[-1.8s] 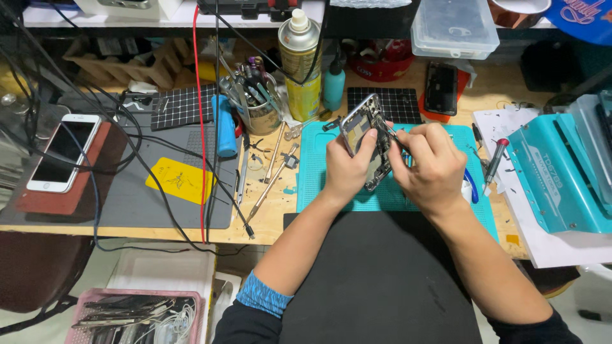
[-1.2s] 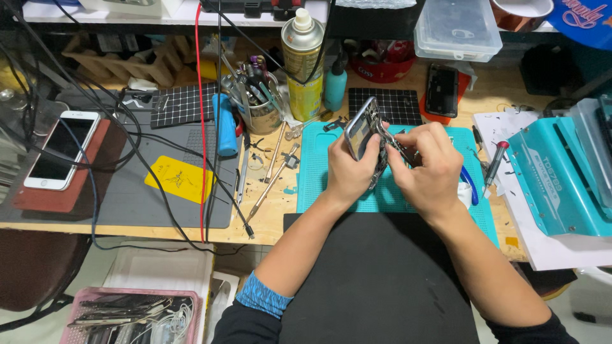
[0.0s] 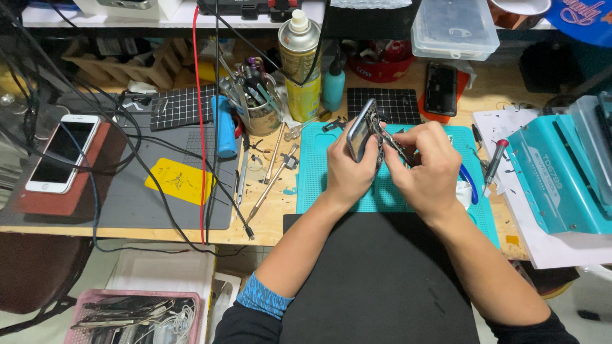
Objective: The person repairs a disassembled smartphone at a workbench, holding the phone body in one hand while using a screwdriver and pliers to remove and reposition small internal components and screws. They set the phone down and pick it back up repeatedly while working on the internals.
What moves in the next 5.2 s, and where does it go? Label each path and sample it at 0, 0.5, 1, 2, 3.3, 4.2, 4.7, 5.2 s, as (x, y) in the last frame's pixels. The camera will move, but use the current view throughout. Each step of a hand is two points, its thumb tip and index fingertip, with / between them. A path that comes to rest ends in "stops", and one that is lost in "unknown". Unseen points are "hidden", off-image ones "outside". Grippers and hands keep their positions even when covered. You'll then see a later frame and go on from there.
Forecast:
opened purple smartphone body: (365, 140) (364, 139) (365, 139) (370, 145) (367, 145) (365, 151) (370, 163) (371, 161)
curved metal tweezers: (398, 149) (398, 150) (399, 148) (403, 148) (404, 146) (399, 145) (405, 143) (410, 142)
left hand: (374, 136)/(378, 121) (374, 136)/(378, 123) (376, 135)/(380, 123) (376, 129)/(386, 124) (380, 148)/(362, 101) (399, 183)/(365, 104) (372, 152)/(384, 123) (371, 144)/(381, 124)
right hand: (387, 144)/(400, 140) (386, 145)/(398, 140) (387, 143)/(401, 140) (393, 143)/(405, 141) (390, 146)/(393, 141) (376, 147)/(377, 138) (387, 139)/(390, 132) (386, 137)/(390, 131)

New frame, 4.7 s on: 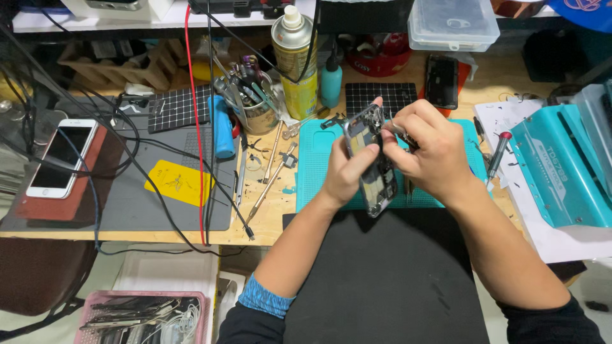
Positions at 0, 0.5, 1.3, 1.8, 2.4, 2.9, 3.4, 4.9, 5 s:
opened purple smartphone body: (370, 159) (371, 157) (357, 145) (348, 136) (356, 137) (361, 138) (360, 150) (348, 112) (347, 111)
curved metal tweezers: (405, 138) (410, 137) (399, 147) (405, 155) (416, 135) (419, 135) (424, 145) (421, 138) (424, 139)
left hand: (372, 148)/(384, 117) (371, 140)/(381, 119) (351, 117)/(363, 102) (335, 113)/(337, 93) (354, 119)/(350, 89) (360, 125)/(357, 98) (354, 138)/(361, 110) (375, 132)/(376, 123) (371, 130)/(374, 120)
right hand: (386, 134)/(390, 128) (385, 132)/(390, 126) (386, 150)/(391, 134) (389, 154)/(387, 134) (411, 137)/(415, 126) (416, 141)/(419, 130) (417, 152)/(423, 133) (421, 135)/(409, 120) (413, 140)/(414, 119)

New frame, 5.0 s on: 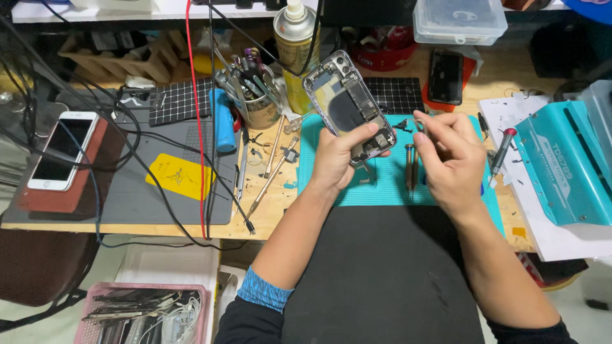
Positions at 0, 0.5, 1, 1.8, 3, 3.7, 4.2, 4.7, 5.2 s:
opened purple smartphone body: (349, 106) (355, 106) (356, 107) (361, 108) (366, 109) (370, 110) (330, 87) (347, 94) (356, 97)
curved metal tweezers: (427, 135) (421, 141) (417, 141) (426, 138) (430, 138) (434, 129) (415, 132) (405, 128) (402, 120)
left hand: (374, 125)/(377, 116) (371, 132)/(382, 119) (374, 131)/(382, 118) (379, 128)/(388, 116) (386, 134)/(388, 125) (385, 139)/(388, 128) (352, 111)/(352, 108) (364, 119)/(368, 119) (374, 126)/(378, 124)
right hand: (416, 136)/(417, 114) (419, 141)/(421, 130) (415, 139)/(418, 133) (419, 138)/(422, 129) (410, 135)/(408, 129) (409, 137)/(407, 138) (392, 143)/(392, 141) (386, 131)/(388, 119) (384, 117)/(390, 108)

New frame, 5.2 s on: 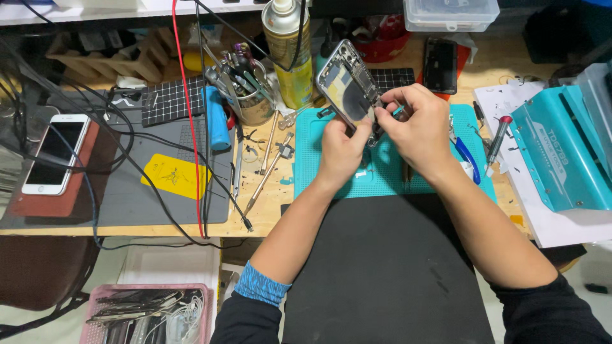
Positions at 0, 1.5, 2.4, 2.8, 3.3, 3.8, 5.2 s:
opened purple smartphone body: (350, 90) (350, 89) (350, 90) (345, 90) (348, 89) (355, 86) (345, 108)
curved metal tweezers: (397, 112) (394, 106) (396, 111) (384, 125) (384, 126) (410, 110) (405, 139)
left hand: (369, 119)/(373, 117) (365, 117)/(368, 122) (364, 117)/(369, 116) (365, 117)/(368, 122) (367, 116)/(367, 121) (360, 116)/(362, 104) (337, 100)/(362, 98)
right hand: (379, 109)/(384, 100) (376, 108)/(386, 96) (377, 113)/(382, 98) (376, 107)/(381, 101) (381, 105)/(386, 102) (389, 99)/(395, 97) (374, 146)/(372, 137)

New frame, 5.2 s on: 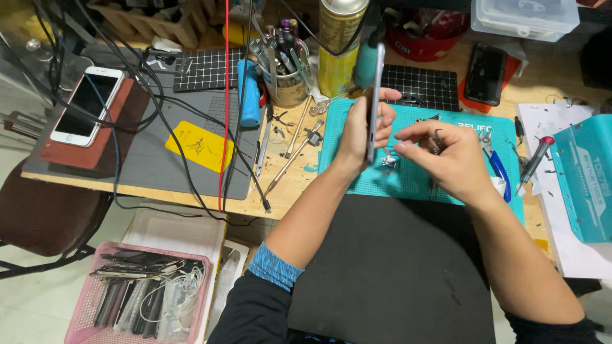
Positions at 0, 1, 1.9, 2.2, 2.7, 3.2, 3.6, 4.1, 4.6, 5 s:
opened purple smartphone body: (376, 103) (397, 100) (397, 98) (393, 98) (412, 99) (418, 108) (417, 110) (414, 106) (405, 101) (396, 102)
curved metal tweezers: (434, 144) (449, 156) (449, 140) (447, 142) (489, 132) (494, 148) (491, 151) (496, 133) (463, 136) (466, 135)
left hand: (370, 94)/(396, 96) (383, 100)/(396, 92) (376, 83)/(397, 65) (394, 91)/(383, 63) (431, 129)/(397, 57) (425, 138)/(409, 70) (414, 132)/(409, 74) (420, 134)/(390, 70) (418, 131)/(379, 70) (390, 94)/(411, 77)
right hand: (401, 147)/(400, 137) (407, 160)/(416, 121) (414, 143)/(411, 132) (417, 139)/(412, 137) (445, 120)/(444, 113) (449, 135)/(448, 125) (442, 139)/(446, 133) (460, 115)/(446, 120) (430, 131)/(422, 133) (433, 130)/(428, 124)

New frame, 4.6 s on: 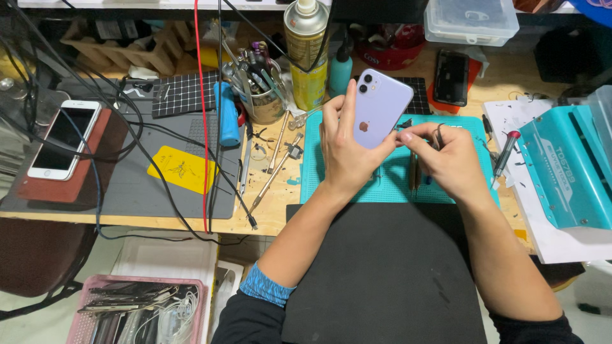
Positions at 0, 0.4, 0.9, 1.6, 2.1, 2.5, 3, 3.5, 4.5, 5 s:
opened purple smartphone body: (380, 109) (371, 110) (366, 107) (361, 110) (359, 112) stops
curved metal tweezers: (438, 138) (440, 136) (440, 138) (416, 146) (425, 135) (409, 137) (422, 131) (407, 138) stops
left hand: (395, 136)/(351, 82) (364, 104)/(383, 85) (376, 117)/(392, 98) (383, 126)/(387, 105) (384, 127)/(384, 105) (384, 127)/(385, 109) (381, 123)/(372, 102) (379, 124)/(375, 117) stops
right hand: (407, 135)/(400, 138) (409, 134)/(404, 129) (405, 142)/(400, 131) (410, 136)/(400, 119) (410, 133)/(411, 102) (406, 134)/(394, 116) (412, 121)/(405, 107) (395, 135)/(399, 121) (392, 136)/(394, 124) (389, 140)/(390, 126)

